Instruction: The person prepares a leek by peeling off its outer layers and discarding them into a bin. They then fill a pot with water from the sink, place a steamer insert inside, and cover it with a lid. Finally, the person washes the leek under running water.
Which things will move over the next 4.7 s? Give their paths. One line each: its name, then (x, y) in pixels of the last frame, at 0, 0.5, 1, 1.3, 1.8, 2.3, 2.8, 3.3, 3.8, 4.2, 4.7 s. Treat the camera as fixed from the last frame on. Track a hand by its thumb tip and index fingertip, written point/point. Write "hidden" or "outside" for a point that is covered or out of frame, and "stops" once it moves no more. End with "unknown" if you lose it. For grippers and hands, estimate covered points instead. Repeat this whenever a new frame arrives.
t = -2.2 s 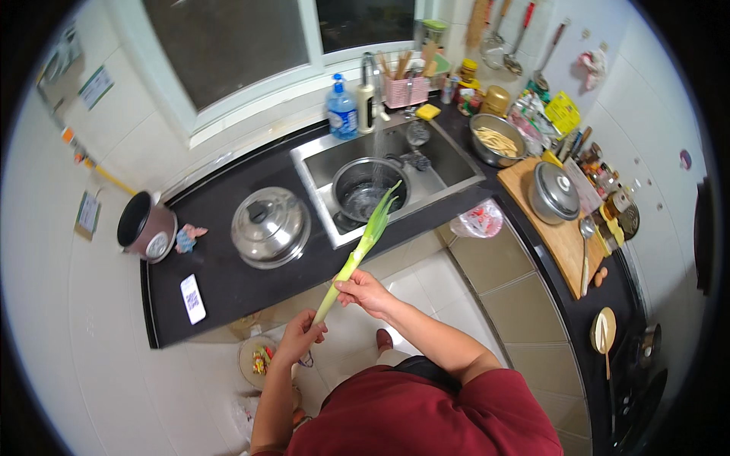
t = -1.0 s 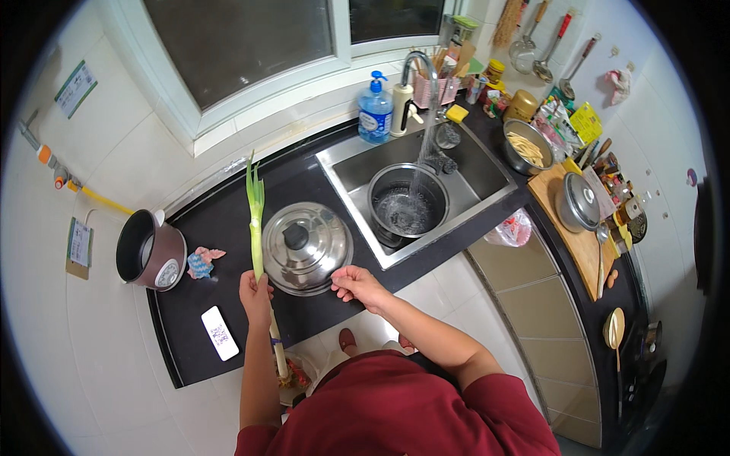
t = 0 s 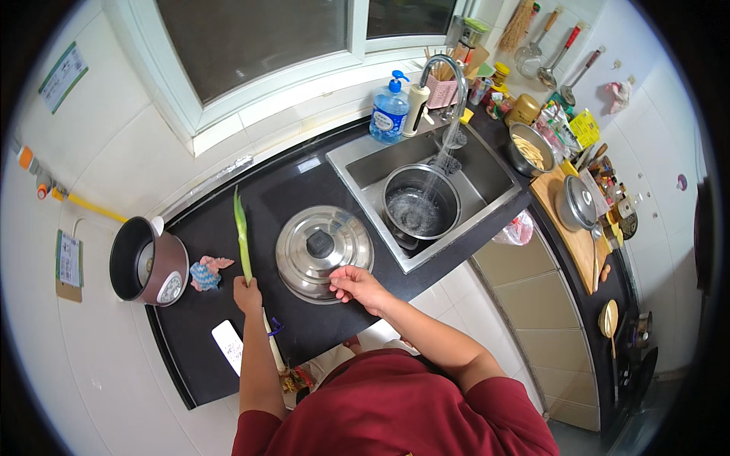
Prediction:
domed steel lid with black knob: (324, 252) (327, 251) (325, 252) (313, 247) (282, 224) (271, 212) (272, 207) stops
left hand: (252, 279)/(247, 281) (310, 247)/(291, 228) (330, 248)/(314, 219) (311, 239)/(292, 213) (272, 208)/(251, 189) (262, 192)/(242, 179) (263, 195)/(249, 180) (341, 247)/(331, 232) (388, 256)/(384, 249) (398, 244)/(393, 239) (394, 236)/(386, 231)
right hand: (334, 281)/(331, 279) (346, 270)/(344, 270) (361, 267)/(358, 267) (362, 264)/(360, 265) (370, 264)/(368, 264) (383, 266)/(381, 267) (388, 267)/(385, 267) (419, 258)/(415, 258) (471, 245)/(467, 246) (488, 220)/(484, 221) (475, 178)/(474, 178)

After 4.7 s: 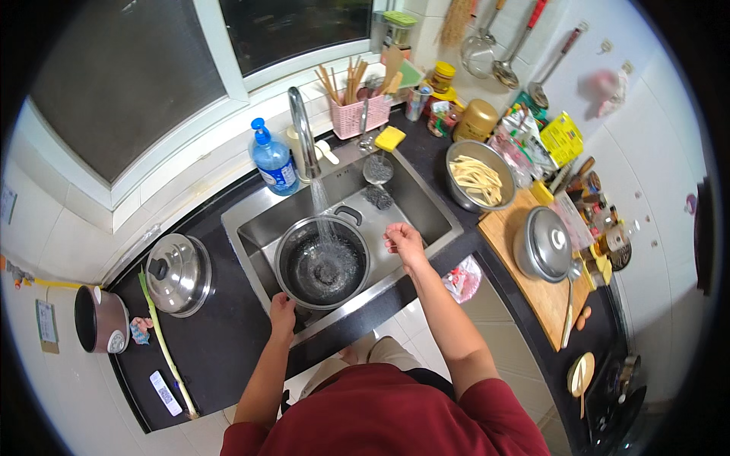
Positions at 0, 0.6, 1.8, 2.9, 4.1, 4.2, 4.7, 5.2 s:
steel pot with two black handles: (322, 262) (320, 266) (322, 269) (319, 241) (311, 241) (306, 250) (263, 302) (232, 327)
left hand: (293, 300)/(288, 293) (296, 315)/(287, 314) (301, 302)/(282, 316) (283, 285)/(282, 289) (255, 298)/(258, 296) (245, 308)/(249, 304) (195, 357)/(195, 352) (173, 372)/(173, 367)
right hand: (387, 230)/(387, 229) (332, 170)/(333, 168) (346, 209)/(348, 211) (333, 178)/(335, 173) (335, 169)/(334, 167) (335, 175)/(333, 173) (302, 221)/(302, 209) (266, 257)/(270, 244)

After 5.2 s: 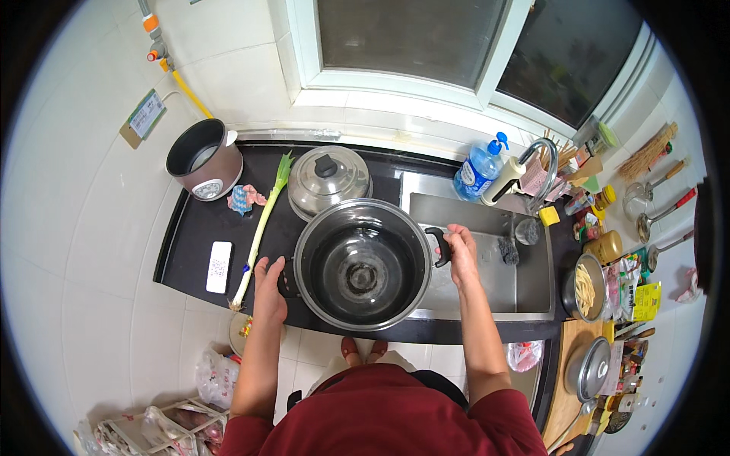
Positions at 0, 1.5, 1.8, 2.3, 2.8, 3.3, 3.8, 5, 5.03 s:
steel pot with two black handles: (363, 264) (374, 270) (369, 266) (364, 263) (324, 243) (274, 271) (312, 269) (281, 260) (282, 259)
pink and blue dishcloth: (244, 198) (270, 212) (304, 280) (330, 304) stops
left hand: (279, 260)/(270, 254) (267, 226)/(265, 211) (311, 299)/(310, 279) (267, 261)/(287, 267) (222, 234)/(235, 245) (194, 269)/(204, 279) (230, 254)/(238, 265) (204, 247)/(212, 256) (203, 246)/(212, 255)
right hand: (447, 235)/(449, 227) (471, 267)/(482, 265) (459, 239)/(458, 241) (446, 227)/(442, 231) (421, 199)/(417, 205) (355, 226)/(354, 233) (396, 236)/(394, 244) (358, 221)/(358, 230) (357, 219)/(357, 228)

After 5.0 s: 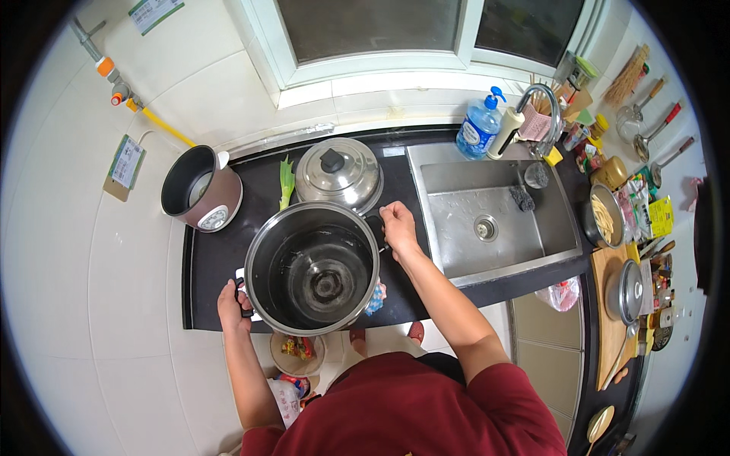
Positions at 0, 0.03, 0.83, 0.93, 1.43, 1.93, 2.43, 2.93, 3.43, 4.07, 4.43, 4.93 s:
steel pot with two black handles: (311, 268) (312, 267) (314, 242) (313, 240) (311, 239) (318, 245) (329, 238) stops
pink and blue dishcloth: (375, 298) (375, 298) (375, 298) (375, 298) (391, 214) (411, 228) (422, 256) (409, 256) stops
left hand: (229, 279)/(241, 286) (229, 278)/(241, 285) (230, 261)/(236, 272) (229, 259)/(235, 270) (235, 270)/(242, 279) (257, 299)/(269, 296) (359, 281)/(339, 265) (503, 316)/(511, 294) (560, 331)/(574, 314) (608, 346)/(618, 337) (630, 345)/(641, 334) (636, 344)/(644, 333)
right hand: (383, 207)/(385, 216) (381, 205)/(383, 214) (385, 180)/(375, 183) (395, 211)/(392, 215) (400, 240)/(397, 227) (406, 246)/(405, 239) (419, 266)/(423, 255) (504, 317)/(509, 307) (568, 332)/(571, 325) (617, 349)/(616, 350) (640, 353)/(640, 354) (659, 343)/(663, 342)

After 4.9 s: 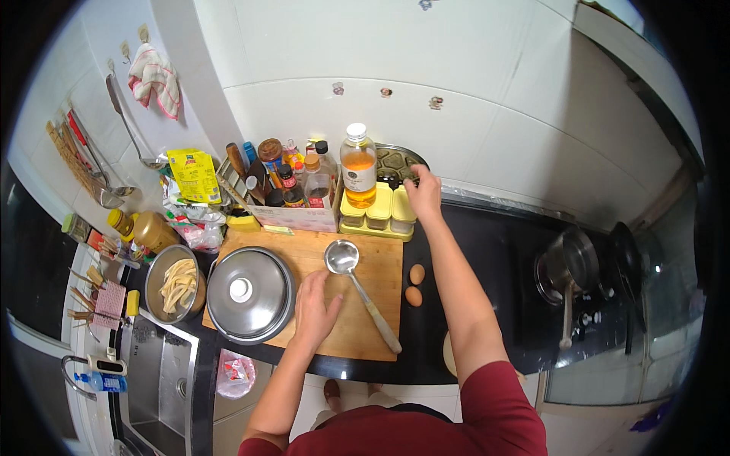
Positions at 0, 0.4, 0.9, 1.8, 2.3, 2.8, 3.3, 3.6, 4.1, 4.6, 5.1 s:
perforated steel steamer insert: (398, 166) (390, 164) (411, 132) (230, 390) outside outside hidden hidden outside outside outside
left hand: (338, 296)/(327, 273) (339, 295)/(326, 273) (348, 300)/(335, 275) (250, 417)/(229, 403) outside outside unknown
right hand: (408, 182)/(412, 169) (406, 160)/(410, 153) (443, 123)/(447, 127) (296, 388)/(298, 386) (223, 449)/(227, 448) outside outside outside outside stops

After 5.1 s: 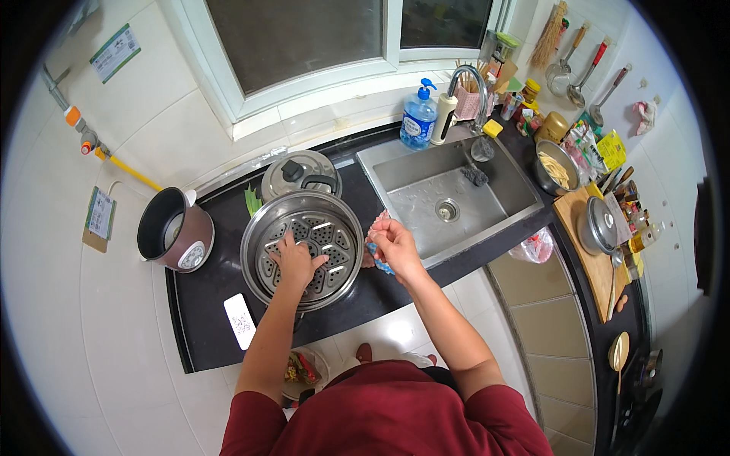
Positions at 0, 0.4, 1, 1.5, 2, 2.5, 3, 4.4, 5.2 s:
left hand: (327, 257)/(307, 249) (326, 269)/(308, 253) (310, 264)/(294, 247) (286, 252)/(257, 230) (439, 286)/(445, 256) (500, 298)/(508, 281) (508, 305)/(520, 290) (316, 350)/(313, 342) (288, 326)/(278, 321)
right hand: (371, 232)/(372, 230) (372, 234)/(372, 232) (371, 243)/(372, 238) (385, 253)/(388, 250) (451, 272)/(453, 270) (504, 289)/(504, 286) (523, 299)/(521, 295) (390, 334)/(389, 329) (387, 336)/(388, 332)

